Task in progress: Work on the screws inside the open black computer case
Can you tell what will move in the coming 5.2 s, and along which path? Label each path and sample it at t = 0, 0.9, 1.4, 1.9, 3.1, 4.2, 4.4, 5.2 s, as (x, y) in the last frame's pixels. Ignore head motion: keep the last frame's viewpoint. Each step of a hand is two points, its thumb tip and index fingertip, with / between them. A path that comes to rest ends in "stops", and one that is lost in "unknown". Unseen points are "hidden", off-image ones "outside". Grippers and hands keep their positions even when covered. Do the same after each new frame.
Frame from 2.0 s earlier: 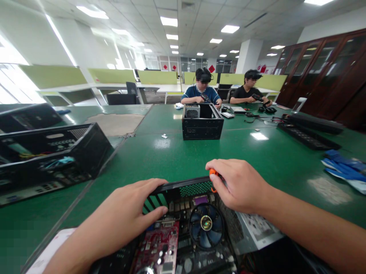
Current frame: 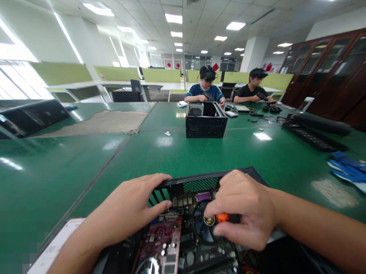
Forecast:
orange and black screwdriver: (222, 218) (204, 221) (203, 222) (202, 188) (201, 192) (222, 179) stops
right hand: (212, 236)/(206, 226) (204, 230)/(190, 221) (199, 235)/(186, 215) (202, 189)/(191, 184) (200, 192)/(190, 188) (221, 182)/(219, 182) stops

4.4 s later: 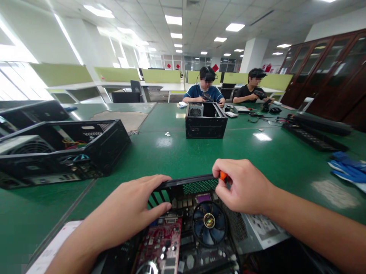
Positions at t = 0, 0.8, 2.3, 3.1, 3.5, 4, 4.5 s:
orange and black screwdriver: (222, 180) (222, 179) (229, 217) (218, 214) (208, 216) (204, 219) (205, 223)
right hand: (221, 183)/(219, 184) (220, 181)/(218, 182) (224, 218)/(228, 229) (220, 219)/(206, 219) (212, 219)/(200, 213) (209, 226)/(196, 224) (196, 249)/(192, 226)

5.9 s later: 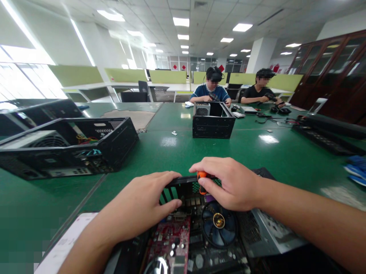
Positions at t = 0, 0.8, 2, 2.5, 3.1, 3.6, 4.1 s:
orange and black screwdriver: (202, 182) (198, 201) (204, 183) (202, 198) (205, 220) (206, 220) (209, 218)
right hand: (199, 180)/(187, 180) (196, 202)/(187, 204) (198, 183)/(195, 183) (203, 203)/(190, 205) (210, 224)/(197, 240) (211, 223)/(197, 240) (186, 241)/(194, 227)

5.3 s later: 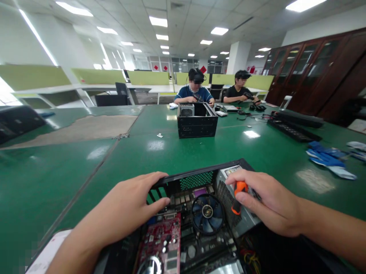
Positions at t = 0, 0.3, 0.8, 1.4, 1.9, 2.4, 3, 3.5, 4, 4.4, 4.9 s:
orange and black screwdriver: (238, 196) (234, 196) (238, 204) (236, 205) (232, 204) (202, 209) (197, 214) (198, 213) (197, 211) (199, 182) (200, 185)
right hand: (238, 190)/(224, 186) (233, 192)/(220, 189) (229, 203)/(228, 204) (239, 210)/(221, 203) (232, 207)/(214, 194) (202, 214)/(183, 206) (197, 217)/(182, 212) (198, 216)/(184, 211) (190, 219)/(185, 207) (203, 184)/(192, 180) (202, 187)/(192, 182)

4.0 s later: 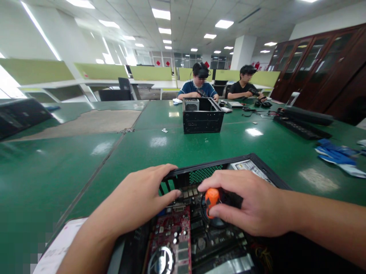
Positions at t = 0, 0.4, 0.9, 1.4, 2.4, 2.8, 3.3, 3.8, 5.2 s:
orange and black screwdriver: (212, 202) (211, 174) (211, 176) (213, 175) (237, 192) (233, 189) (221, 204) (221, 203) (213, 174)
right hand: (204, 210)/(198, 198) (215, 175)/(203, 171) (213, 179)/(203, 174) (211, 179)/(201, 173) (237, 199)/(238, 202) (228, 198)/(226, 199) (212, 214)/(211, 215) (212, 211)/(209, 213) (215, 178)/(199, 173)

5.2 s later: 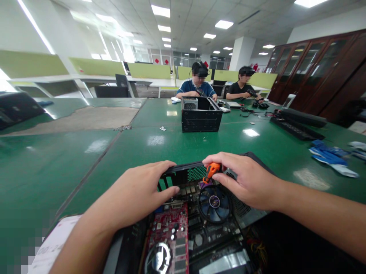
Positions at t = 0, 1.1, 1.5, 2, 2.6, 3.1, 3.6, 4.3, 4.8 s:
orange and black screwdriver: (211, 171) (233, 186) (219, 211) (212, 221) (242, 191) (239, 190) (239, 189) (233, 194) (223, 198)
right hand: (213, 175)/(198, 170) (218, 170)/(228, 183) (205, 219)/(216, 203) (214, 230)/(198, 214) (246, 199)/(247, 201) (243, 196)/(245, 196) (241, 196)/(245, 198) (222, 200)/(218, 201) (213, 206)/(213, 210)

